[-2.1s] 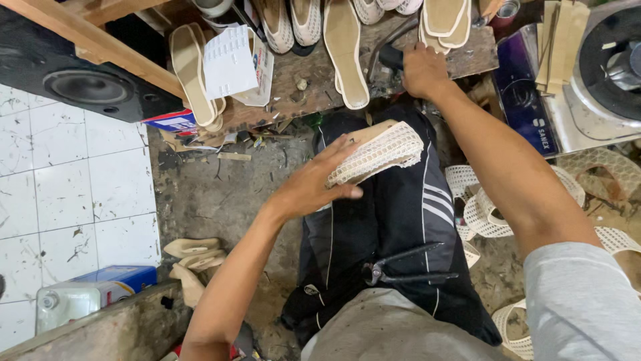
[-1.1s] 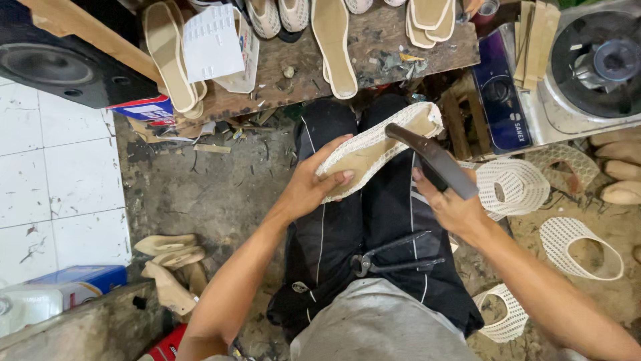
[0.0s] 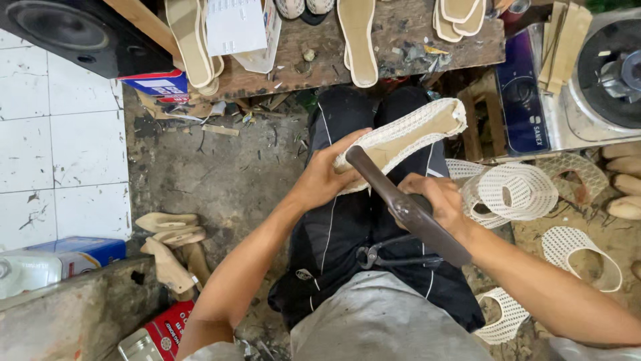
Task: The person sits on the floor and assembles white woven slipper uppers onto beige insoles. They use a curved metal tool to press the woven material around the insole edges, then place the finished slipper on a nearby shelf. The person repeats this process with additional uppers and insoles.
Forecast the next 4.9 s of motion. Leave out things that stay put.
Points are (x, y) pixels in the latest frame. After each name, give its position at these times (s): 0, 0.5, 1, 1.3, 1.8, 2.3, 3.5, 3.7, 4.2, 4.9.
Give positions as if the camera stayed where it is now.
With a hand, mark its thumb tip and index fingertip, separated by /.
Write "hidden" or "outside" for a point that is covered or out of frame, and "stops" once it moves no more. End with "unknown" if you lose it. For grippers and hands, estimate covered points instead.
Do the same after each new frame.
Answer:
white woven slipper on a wooden last: (401, 142) (396, 145) (389, 147) (386, 146) (392, 142) (388, 152) (375, 206) (372, 208) (380, 157) (368, 157)
curved metal hammer with black handle: (413, 208) (443, 172) (450, 151) (457, 146) (370, 186) (415, 59) (419, 51) stops
left hand: (361, 173)/(367, 131) (364, 171)/(367, 131) (360, 172)/(362, 133) (359, 172)/(360, 132) (352, 172)/(362, 130) (390, 177)/(416, 128) (392, 201)/(381, 150) (396, 201)/(389, 151) (411, 172)/(402, 107) (403, 165)/(410, 114)
right hand: (389, 201)/(398, 180) (415, 183)/(422, 170) (434, 166)/(442, 156) (438, 162)/(441, 159) (368, 201)/(372, 179) (418, 76)/(429, 54) (391, 170)/(388, 150) (399, 167)/(395, 145) (438, 113)/(414, 111) (419, 111)/(401, 126)

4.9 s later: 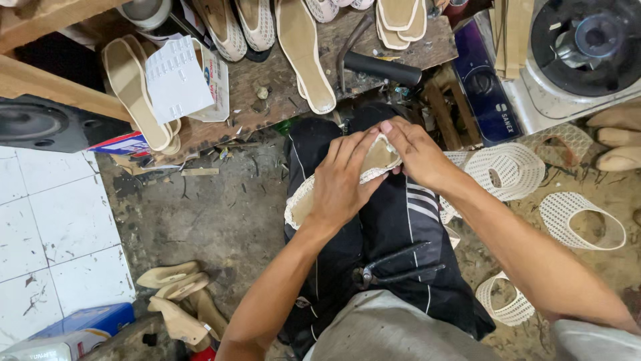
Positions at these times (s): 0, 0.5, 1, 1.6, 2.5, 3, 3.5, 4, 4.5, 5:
curved metal hammer with black handle: (371, 66) (371, 66) (371, 66) (371, 66) (371, 66) (365, 58) (527, 155) (397, 166) (446, 152) (453, 182)
left hand: (382, 179)/(375, 130) (385, 179)/(376, 139) (386, 177)/(370, 140) (383, 176)/(363, 142) (382, 173)/(363, 142) (371, 172)/(344, 124) (373, 171)/(342, 136) stops
right hand: (385, 123)/(372, 138) (376, 130)/(371, 145) (376, 134)/(377, 134) (371, 137)/(374, 141) (395, 143)/(380, 133) (371, 73)/(382, 46) (448, 171)/(444, 142) (408, 166)/(422, 148) (423, 168)/(425, 150) (434, 186)/(441, 170)

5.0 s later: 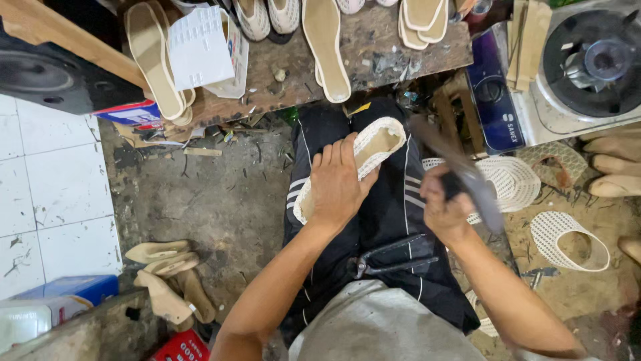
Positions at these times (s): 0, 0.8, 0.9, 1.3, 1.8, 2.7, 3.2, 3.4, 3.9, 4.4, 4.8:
white woven slipper on a wooden last: (351, 167) (350, 173) (367, 173) (381, 172) (354, 117) (346, 166) (368, 210) (370, 212) (371, 217) (364, 209) (360, 211)
curved metal hammer with black handle: (459, 178) (424, 168) (454, 128) (381, 65) stops
black metal pincers: (385, 262) (385, 262) (385, 262) (385, 262) (385, 262) (381, 267) (434, 232) (420, 242) (419, 245) (435, 157) (381, 38)
left hand: (375, 167)/(354, 133) (383, 178)/(355, 137) (394, 177)/(376, 141) (406, 181)/(401, 137) (363, 135)/(328, 67) (360, 189)/(311, 131) (363, 152)/(370, 165) (362, 152)/(372, 172) (365, 159)/(375, 178) (372, 196)/(363, 167) (369, 193)/(356, 161)
right hand: (438, 184)/(446, 169) (412, 177)/(416, 168) (435, 146)/(437, 149) (386, 77)/(391, 55) (381, 158)/(390, 116) (384, 269)/(381, 257) (423, 240)/(428, 236) (413, 266)/(408, 261) (408, 246)/(405, 253) (429, 173)/(437, 175) (374, 47)/(375, 31)

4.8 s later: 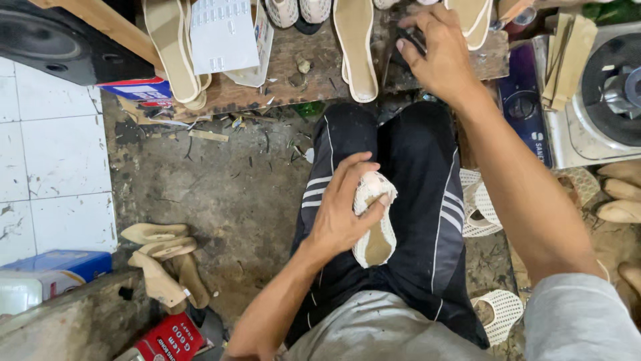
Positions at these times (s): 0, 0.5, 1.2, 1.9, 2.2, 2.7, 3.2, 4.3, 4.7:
white woven slipper on a wooden last: (374, 219) (380, 239) (378, 244) (378, 247) (379, 247) (378, 246) (374, 246) (370, 241) (389, 150)
left hand: (384, 201)/(374, 166) (387, 203)/(393, 185) (388, 209)/(385, 190) (385, 219)/(383, 192) (373, 216)/(381, 194) (375, 202)/(383, 192) (369, 198)/(379, 193) (366, 187)/(374, 188) (325, 138)/(330, 120)
right hand: (404, 46)/(407, 29) (390, 170)/(364, 169) (389, 191)/(367, 187) (380, 198)/(361, 191) (379, 197)/(363, 187) (382, 199)/(361, 193) (379, 199)/(369, 183) (371, 194)/(371, 175) (424, 67)/(430, 44)

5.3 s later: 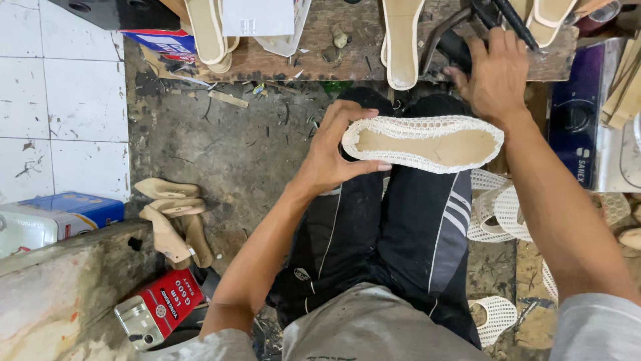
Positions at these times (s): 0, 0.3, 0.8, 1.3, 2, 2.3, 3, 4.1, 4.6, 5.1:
white woven slipper on a wooden last: (423, 142) (426, 138) (431, 134) (433, 127) (430, 131) (428, 129) (425, 132) (404, 133) (402, 143) (400, 144)
curved metal hammer with black handle: (456, 50) (483, 21) (410, 171) (394, 171) (433, 189) (427, 187) (450, 215) (442, 301) stops
left hand: (386, 166)/(375, 111) (390, 160)/(372, 108) (391, 154)/(370, 109) (392, 156)/(374, 114) (390, 153)/(368, 110) (389, 153)/(368, 111) (382, 153)/(363, 112) (355, 117)/(354, 96) (338, 100)/(352, 107) (337, 103)/(351, 110)
right hand: (457, 75)/(470, 48) (478, 28)/(488, 23) (406, 179)/(419, 160) (402, 176)/(413, 156) (418, 184)/(421, 175) (406, 183)/(413, 178) (418, 192)/(430, 186) (545, 167)/(539, 169) (602, 71)/(613, 67) (591, 80)/(607, 82)

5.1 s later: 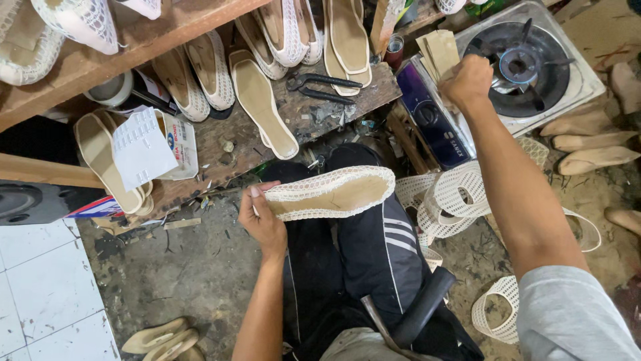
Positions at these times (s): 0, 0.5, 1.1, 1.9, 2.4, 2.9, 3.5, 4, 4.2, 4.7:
white woven slipper on a wooden last: (327, 193) (325, 199) (322, 211) (322, 211) (322, 211) (308, 214) (308, 178) (314, 179) (318, 176) (327, 175)
flat beige stiffener strip: hidden (448, 62) (414, 180) (522, 158) (544, 84) (521, 47) (531, 46) (527, 48) (486, 40) (330, 172)
flat beige stiffener strip: hidden (445, 62) (407, 172) (391, 90) (445, 68) stops
left hand: (254, 189)/(272, 187) (259, 196)/(273, 192) (413, 169)/(407, 127) (363, 81)/(358, 73) (425, 128)/(424, 110) (269, 242)/(262, 206) (256, 179)/(255, 174) (265, 176)/(261, 172) (263, 175)/(261, 167) (253, 177)/(270, 165)
right hand: (442, 77)/(454, 73) (446, 74)/(454, 69) (419, 192)/(398, 175) (578, 179)/(575, 175) (547, 131)/(549, 130) (526, 72)/(530, 71) (536, 67)/(543, 65) (528, 67)/(537, 67) (498, 72)/(510, 63) (377, 161)/(371, 157)

